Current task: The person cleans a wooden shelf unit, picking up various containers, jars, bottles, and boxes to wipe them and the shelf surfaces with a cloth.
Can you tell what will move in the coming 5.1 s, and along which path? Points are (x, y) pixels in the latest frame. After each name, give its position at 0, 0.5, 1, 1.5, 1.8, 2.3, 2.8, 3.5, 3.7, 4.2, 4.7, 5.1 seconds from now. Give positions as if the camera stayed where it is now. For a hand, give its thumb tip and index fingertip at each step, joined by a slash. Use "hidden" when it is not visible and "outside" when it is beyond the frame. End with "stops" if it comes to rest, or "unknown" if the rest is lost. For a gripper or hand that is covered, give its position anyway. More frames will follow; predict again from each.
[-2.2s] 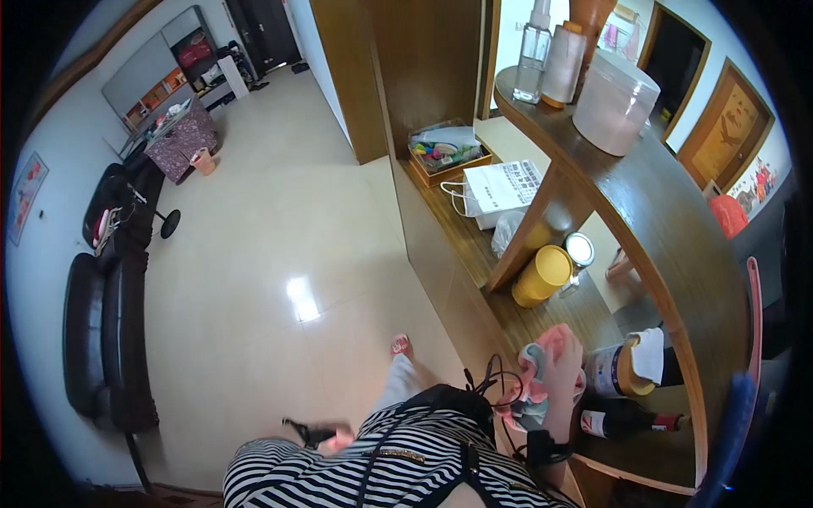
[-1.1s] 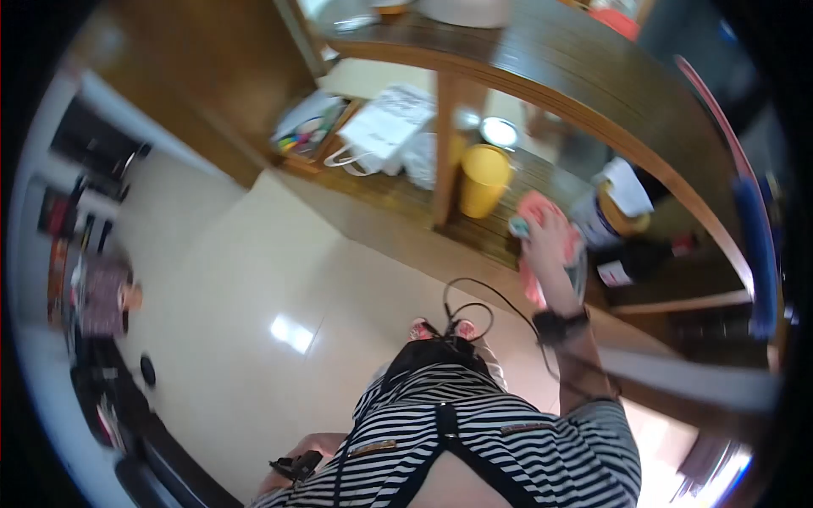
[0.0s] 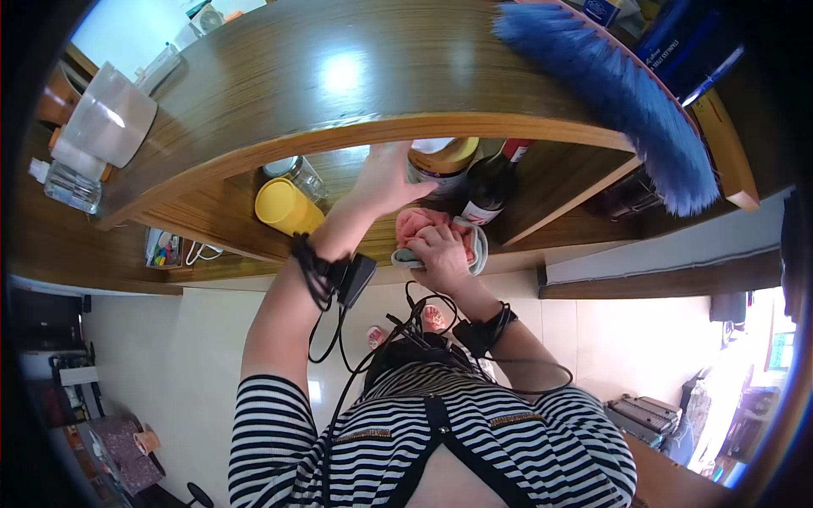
pink and green cloth: (438, 237) (438, 236) (421, 231) (479, 250) (483, 245) (450, 247) (446, 261) (459, 250) (448, 228) (474, 242) (516, 198) (498, 175)
formula can with gold lid: (441, 165) (432, 173) (363, 189) (354, 183) stops
dark wine bottle: (490, 185) (490, 185) (490, 185) (498, 183) (459, 196) (373, 241) (362, 248) (369, 236) (361, 217) (422, 189) (414, 173) (416, 171)
left hand: (430, 183)/(417, 121) (446, 169)/(426, 135) (374, 185)/(344, 161) (511, 199)/(489, 145) (474, 207)/(454, 173) (399, 256)/(366, 212) (385, 248)/(373, 226) (384, 233)/(372, 207) (376, 226)/(354, 190) (439, 201)/(417, 171) (433, 187)/(408, 155) (434, 189)/(411, 156)
right hand: (415, 262)/(412, 246) (416, 266)/(407, 244) (397, 257)/(387, 237) (452, 267)/(443, 244) (454, 262)/(449, 240) (443, 175)/(446, 162) (435, 195)/(439, 181) (438, 173)/(446, 158) (437, 178)/(445, 160) (460, 241)/(456, 229) (531, 99)/(531, 66) (484, 167)/(486, 155)

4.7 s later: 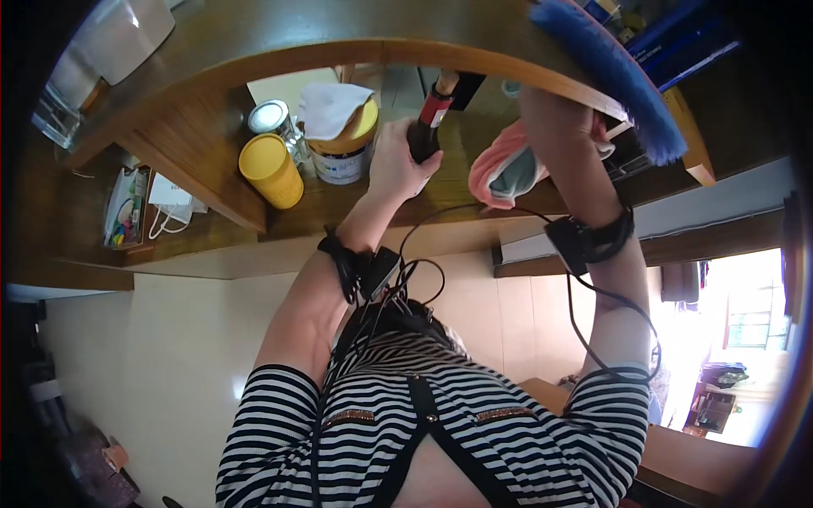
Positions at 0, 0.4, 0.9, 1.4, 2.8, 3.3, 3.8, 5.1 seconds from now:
pink and green cloth: (518, 163) (481, 150) (518, 170) (457, 196) (466, 227) (456, 247) (432, 275) (375, 173)
formula can with gold lid: (339, 137) (339, 137) (339, 137) (339, 137) (349, 139) (465, 168) (484, 164) (469, 176)
dark wine bottle: (423, 135) (426, 135) (424, 136) (422, 139) (462, 114) stops
left hand: (437, 151)/(415, 119) (437, 153)/(418, 120) (440, 153)/(419, 122) (442, 147)/(422, 119) (374, 133)/(346, 92) (480, 191)/(483, 152) (502, 200)/(493, 147) (236, 272)/(247, 270)
right hand: (539, 80)/(542, 54) (469, 142)/(470, 131) (501, 70)/(503, 54) (441, 192)/(443, 177) (458, 233)/(456, 210) (461, 259)/(464, 239) (425, 265)/(417, 258) (351, 131)/(355, 117)

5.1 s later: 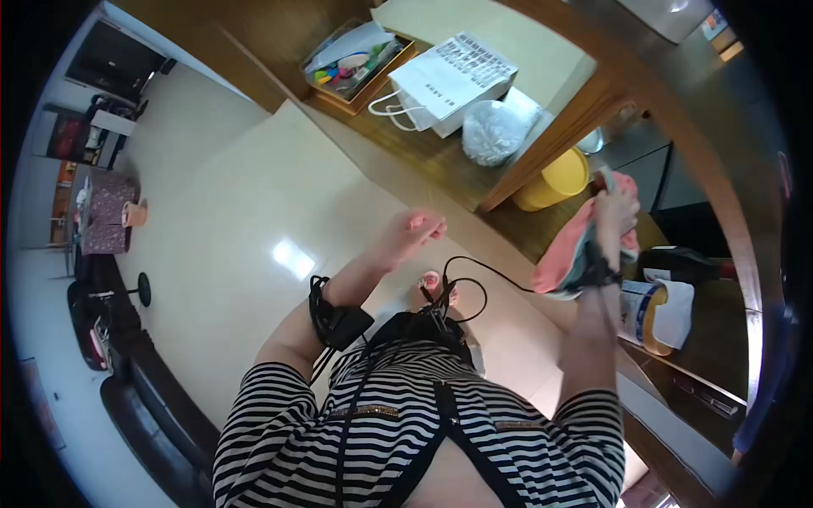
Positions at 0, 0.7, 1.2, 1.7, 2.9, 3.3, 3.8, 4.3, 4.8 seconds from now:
pink and green cloth: (587, 235) (550, 259) (550, 262) (552, 260) (576, 247) stops
white paper bag: (451, 83) (451, 83) (450, 80) (438, 70) (334, 155) (332, 171) (334, 185) (409, 231) (419, 229)
clear tub of cotton swabs: (493, 132) (493, 132) (493, 132) (493, 132) (493, 132) (489, 131) (431, 184) (607, 205) (599, 167)
left hand: (438, 219)/(443, 222) (387, 96)/(389, 102) (416, 89)/(409, 94) (389, 65)/(396, 77) (271, 105)/(294, 104) (301, 141)/(322, 141) (304, 180)/(323, 187) (372, 244)/(386, 250) (392, 246)/(403, 246)
right hand: (603, 190)/(613, 181) (550, 244)/(568, 230) (548, 241)/(567, 232) (554, 245)/(574, 233) (516, 237)/(515, 248) (456, 131)/(490, 95) (414, 195)/(446, 154) (571, 208)/(640, 202) (587, 177)/(639, 156)

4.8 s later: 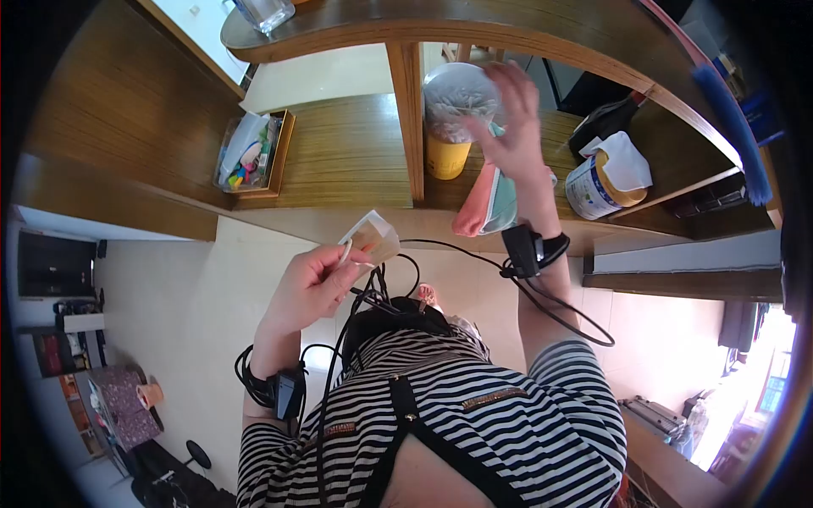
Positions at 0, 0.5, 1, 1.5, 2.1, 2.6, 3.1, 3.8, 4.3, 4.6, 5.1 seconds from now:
pink and green cloth: (489, 199) (487, 183) (374, 179) (371, 136) (324, 135) (372, 187) (370, 223) (388, 238) (375, 243) (364, 245) (311, 152)
white paper bag: (370, 241) (344, 270) (283, 251) (251, 240) (260, 235) (223, 233) (329, 131) (377, 127) (392, 125) (387, 131) (387, 131)
left hand: (356, 265)/(365, 260) (330, 266)/(338, 260) (267, 258)/(279, 249) (236, 260)/(247, 254) (240, 255)/(252, 250) (204, 221)/(218, 210) (292, 62)/(303, 58) (308, 101)/(333, 93) (340, 126)/(360, 117) (306, 168)/(326, 168) (236, 209)/(242, 211)
right hand: (462, 117)/(485, 72) (474, 208)/(489, 179) (370, 216)/(380, 186) (355, 107)/(364, 88) (316, 123)/(315, 104) (368, 198)/(367, 175) (375, 245)/(379, 221) (392, 253)/(404, 231) (370, 253)/(380, 235) (355, 249)/(361, 235) (314, 159)/(320, 129)

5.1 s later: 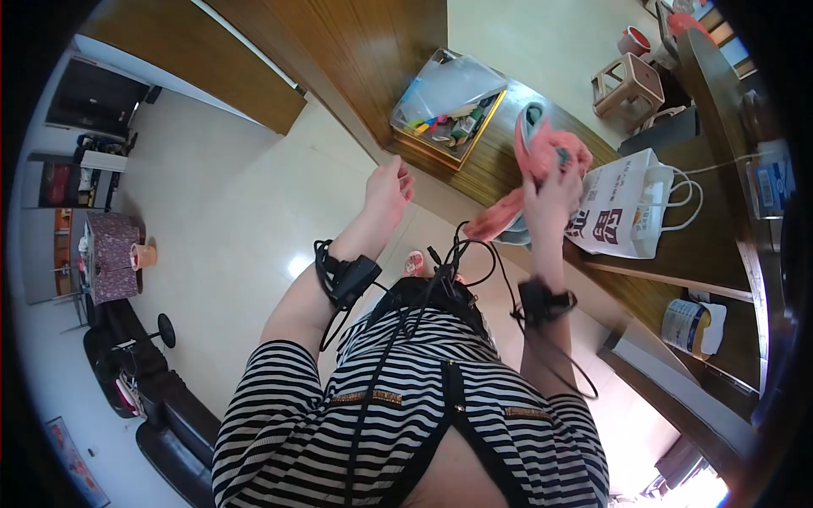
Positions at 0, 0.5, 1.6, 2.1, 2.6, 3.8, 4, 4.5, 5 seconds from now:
pink and green cloth: (540, 165) (532, 166) (538, 158) (523, 141) (485, 106) (481, 136) (449, 156) (445, 122) outside
gold tray with box of small items: (448, 108) (448, 108) (424, 148) (415, 167) (381, 189) (335, 220) (348, 215) (344, 217) (333, 211)
left hand: (398, 154)/(402, 159) (392, 122)/(405, 141) (375, 171)/(377, 166) (368, 195)/(365, 185) (331, 220)/(334, 202) (267, 253)/(291, 239) (273, 237)/(301, 226) (279, 240)/(299, 220) (273, 237)/(298, 213)
right hand: (533, 170)/(558, 147) (527, 154)/(547, 128) (510, 149)/(522, 136) (496, 109)/(500, 82) (439, 88)/(437, 67) (457, 124)/(464, 102) (423, 182)/(420, 154) (426, 88)/(437, 74) unknown

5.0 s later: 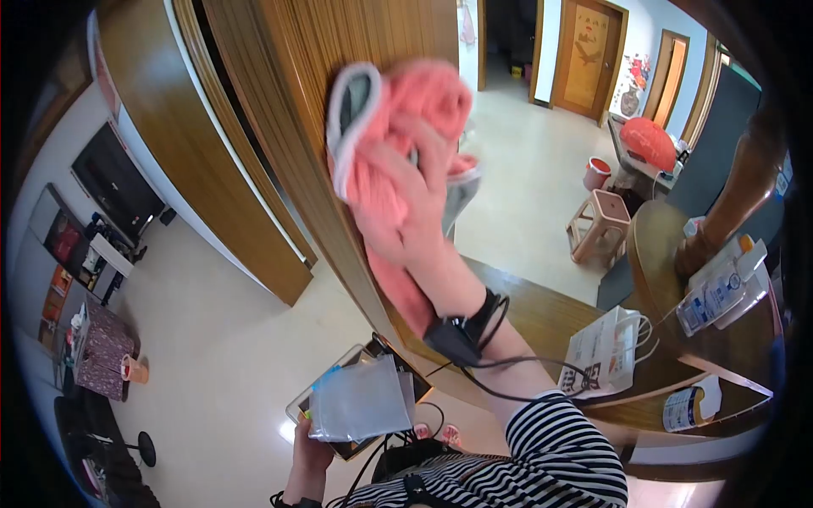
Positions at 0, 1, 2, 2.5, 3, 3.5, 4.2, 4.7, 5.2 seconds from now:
pink and green cloth: (400, 159) (455, 47) (489, 348) (495, 366) (554, 443) (669, 480) (758, 371) (759, 377) (745, 373)
gold tray with box of small items: (358, 400) (366, 391) (450, 378) (487, 338) (472, 329) (480, 333) stops
translucent jar with white lid: (743, 290) (743, 290) (743, 290) (743, 290) (743, 290) (743, 290) (743, 290) (753, 285) (700, 451)
left hand: (302, 415)/(322, 397) (312, 416)/(326, 399) (367, 399)/(382, 384) (412, 335)/(427, 328) (417, 316)/(422, 315) (413, 335)/(403, 334) unknown
right hand: (360, 195)/(372, 143) outside (500, 337)/(502, 319) (497, 371)/(511, 340) (554, 458)/(564, 440) (670, 504)/(698, 465) unknown

